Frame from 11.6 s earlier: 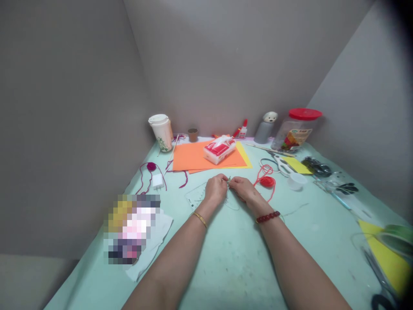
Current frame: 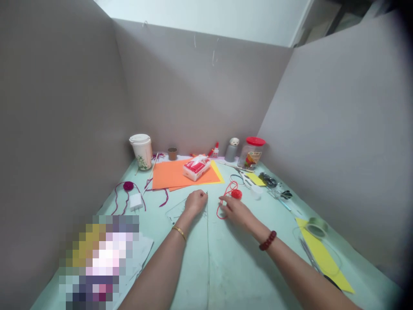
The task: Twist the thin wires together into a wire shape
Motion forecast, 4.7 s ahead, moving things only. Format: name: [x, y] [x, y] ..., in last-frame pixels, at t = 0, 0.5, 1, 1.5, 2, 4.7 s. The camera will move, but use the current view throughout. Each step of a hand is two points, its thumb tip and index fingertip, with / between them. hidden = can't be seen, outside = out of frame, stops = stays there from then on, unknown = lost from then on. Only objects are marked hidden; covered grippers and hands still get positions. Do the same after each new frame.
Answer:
red yarn ball: [236, 195] [235, 173] stops
right hand: [225, 205]/[222, 200] [240, 184]/[237, 183] [208, 199]/[208, 200] [211, 200]/[212, 202] [214, 198]/[214, 201] [206, 206]/[208, 212]

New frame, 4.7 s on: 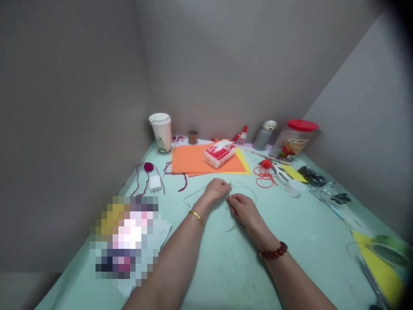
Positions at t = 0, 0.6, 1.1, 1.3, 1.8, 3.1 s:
right hand: [229, 198]/[230, 205] [231, 202]/[230, 207] [235, 202]/[235, 211] [245, 185]/[239, 181] [235, 186]/[232, 189] [235, 188]/[232, 188]

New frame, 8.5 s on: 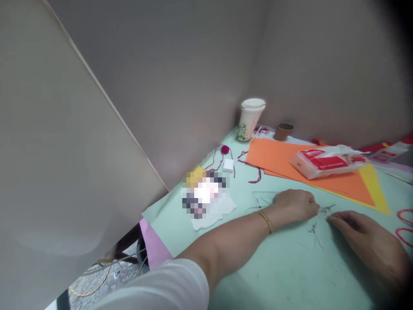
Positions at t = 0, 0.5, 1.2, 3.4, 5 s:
left hand: [314, 206]/[313, 210] [274, 173]/[273, 176] [324, 198]/[316, 194] [309, 201]/[311, 205] unknown

